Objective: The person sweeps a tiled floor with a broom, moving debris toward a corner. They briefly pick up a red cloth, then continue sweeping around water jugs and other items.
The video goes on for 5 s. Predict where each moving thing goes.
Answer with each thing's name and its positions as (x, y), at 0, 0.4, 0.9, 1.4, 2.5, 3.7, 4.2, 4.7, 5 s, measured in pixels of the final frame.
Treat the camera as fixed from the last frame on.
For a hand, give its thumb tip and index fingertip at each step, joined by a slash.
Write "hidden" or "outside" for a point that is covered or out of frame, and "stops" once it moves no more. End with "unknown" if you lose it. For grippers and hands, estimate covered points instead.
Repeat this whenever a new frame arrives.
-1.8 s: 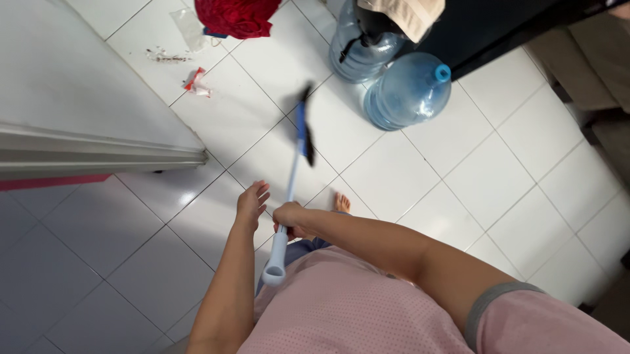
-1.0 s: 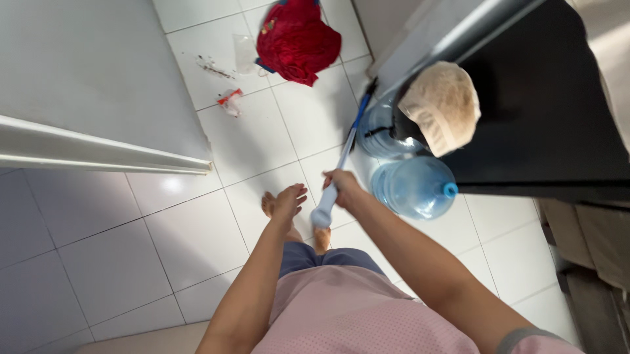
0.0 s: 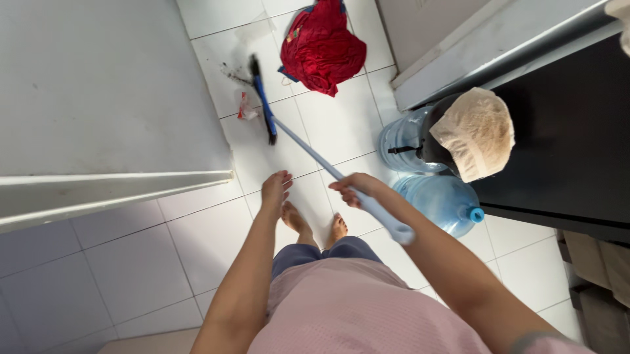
blue broom with black bristles: (307, 148) (347, 154) (285, 151) (322, 101) (332, 155) (342, 183) (300, 205) (342, 127) (364, 145)
left hand: (281, 174)/(287, 172) (308, 162)/(314, 162) (256, 181)/(263, 181) (283, 165)/(288, 162) (310, 201)/(310, 195) (329, 186)/(316, 179) (333, 200)/(321, 195) (341, 168)/(325, 159) (325, 182)/(323, 179)
right hand: (336, 186)/(332, 187) (337, 168)/(338, 171) (274, 189)/(273, 189) (365, 140)/(367, 141) (367, 153)/(368, 149) (378, 159)/(366, 155) (318, 188)/(325, 184) (368, 111)/(370, 107) (387, 130)/(388, 126)

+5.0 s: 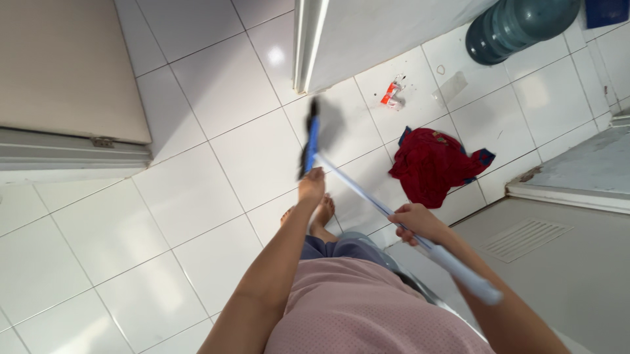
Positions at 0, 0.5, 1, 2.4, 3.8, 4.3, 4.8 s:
blue broom with black bristles: (369, 199) (228, 224) (294, 162) (410, 138) (491, 91) (514, 91) (505, 123)
left hand: (320, 171)/(321, 170) (253, 191)/(253, 192) (273, 184)/(274, 185) (443, 125)/(433, 131) (475, 69)/(464, 81) (506, 66)/(495, 79) (530, 85)/(517, 96)
right hand: (389, 217)/(391, 219) (266, 244)/(270, 245) (309, 186)/(312, 186) (430, 185)/(429, 181) (489, 113)/(483, 117) (523, 119)/(516, 123) (504, 145)/(502, 150)

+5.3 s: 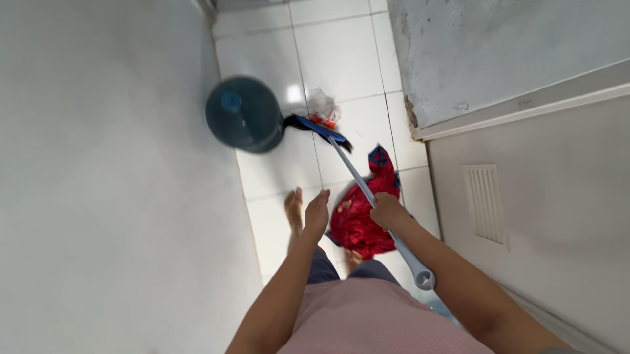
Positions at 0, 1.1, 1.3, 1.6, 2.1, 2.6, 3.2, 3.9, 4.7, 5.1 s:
blue broom with black bristles: (358, 179) (322, 148) (333, 165) (360, 192) (373, 194) (372, 205) (369, 195) (422, 242) (432, 277) (433, 289)
red cloth with blue trim: (362, 211) (362, 211) (362, 211) (362, 211) (362, 211) (375, 209) (378, 212) (369, 281) (373, 270) (360, 277)
left hand: (324, 191)/(328, 191) (326, 170)/(331, 174) (345, 206)/(346, 206) (389, 262)/(384, 259) (346, 242)/(345, 237) (338, 221)/(336, 215) (345, 209)/(342, 209) (394, 264)/(392, 262) (376, 251)/(373, 245) (385, 283)/(380, 285)
right hand: (373, 211)/(376, 204) (332, 226)/(332, 205) (353, 254)/(356, 232) (388, 282)/(392, 287) (370, 248)/(376, 257) (365, 224)/(370, 235) (368, 238)/(372, 246) (419, 321)/(426, 330) (426, 343)/(432, 351) (426, 352)/outside

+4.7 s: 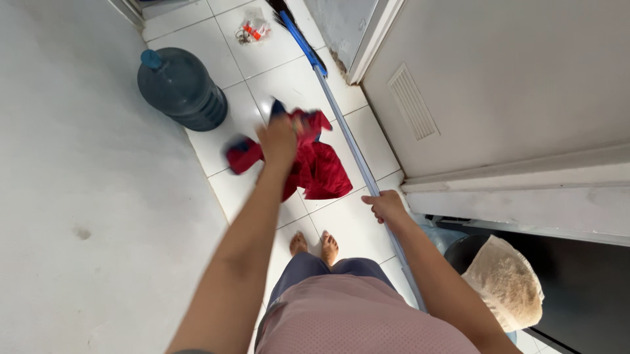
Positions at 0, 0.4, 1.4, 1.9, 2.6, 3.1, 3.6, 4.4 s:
blue broom with black bristles: (349, 138) (354, 149) (397, 186) (365, 227) (278, 153) (305, 182) (323, 223) (290, 148)
red cloth with blue trim: (307, 159) (300, 172) (307, 179) (287, 153) (243, 128) (251, 146) (267, 138) (239, 137)
left hand: (287, 118)/(286, 118) (310, 153)/(308, 159) (281, 128)/(281, 131) (277, 132)/(278, 136) (224, 126)/(226, 129) (228, 127)/(232, 130) (236, 135)/(236, 139) (220, 129)/(224, 131)
right hand: (363, 199)/(371, 206) (364, 205)/(370, 210) (410, 205)/(404, 206) (347, 222)/(346, 225) (264, 178)/(262, 179) (282, 189)/(283, 191) (288, 206)/(288, 208) (294, 201)/(298, 202)

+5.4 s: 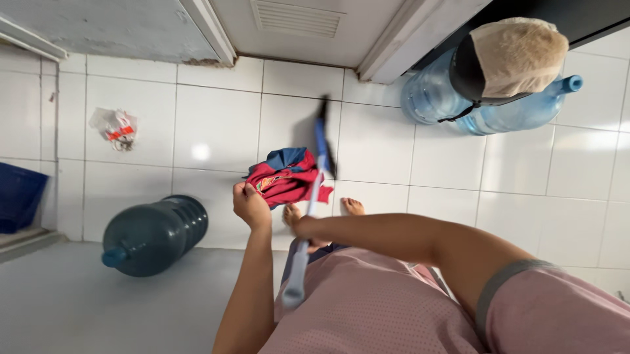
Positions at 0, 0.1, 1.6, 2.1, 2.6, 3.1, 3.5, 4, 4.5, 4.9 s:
blue broom with black bristles: (314, 197) (291, 199) (401, 207) (289, 198) (244, 184) (358, 175) (353, 157) (230, 179) (182, 157) (279, 163)
red cloth with blue trim: (285, 178) (274, 176) (386, 172) (256, 157) (174, 174) (260, 180) (242, 171) (153, 193) (167, 195) (193, 176)
left hand: (246, 184)/(250, 186) (238, 177)/(242, 179) (342, 170)/(340, 173) (229, 171)/(231, 174) (164, 180)/(171, 180) (205, 175)/(212, 174) (220, 181)/(225, 183) (172, 214)/(178, 215) (168, 207)/(175, 204) (188, 188)/(196, 187)
right hand: (297, 229)/(299, 233) (287, 236)/(286, 238) (366, 229)/(366, 230) (271, 257)/(270, 260) (267, 208)/(277, 209) (332, 189)/(333, 190) (309, 163)/(310, 163) (231, 231)/(230, 225) (213, 177)/(225, 171) (255, 181)/(257, 181)

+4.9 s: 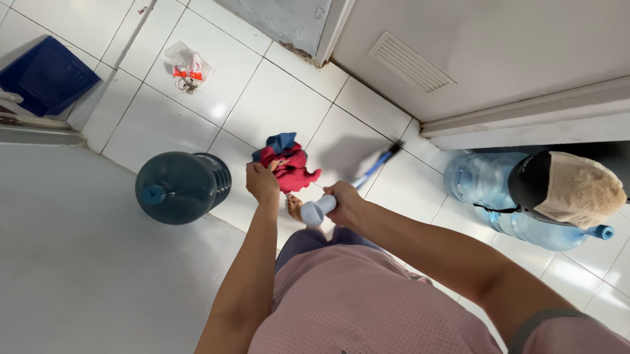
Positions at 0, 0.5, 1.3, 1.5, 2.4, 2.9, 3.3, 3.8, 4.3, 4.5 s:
blue broom with black bristles: (354, 185) (301, 164) (341, 109) (370, 107) (305, 115) (353, 81) (378, 102) (417, 183) (398, 252) (386, 236)
red cloth with blue trim: (286, 164) (260, 163) (287, 156) (310, 148) (313, 162) (311, 127) (356, 143) (380, 174) stops
left hand: (256, 165)/(261, 166) (240, 176)/(245, 178) (271, 167)/(274, 167) (290, 163)/(295, 163) (294, 155)/(294, 160) (347, 126)/(347, 127) (403, 146)/(402, 146) (380, 232)/(366, 233) (423, 272)/(410, 275) (422, 267)/(408, 271)
right hand: (324, 190)/(326, 190) (273, 193)/(274, 192) (387, 144)/(380, 132) (415, 146)/(411, 136) (357, 153)/(343, 139) (408, 115)/(390, 101) (436, 119)/(419, 111) (460, 160)/(454, 160) (409, 236)/(414, 231) (399, 216)/(403, 211)

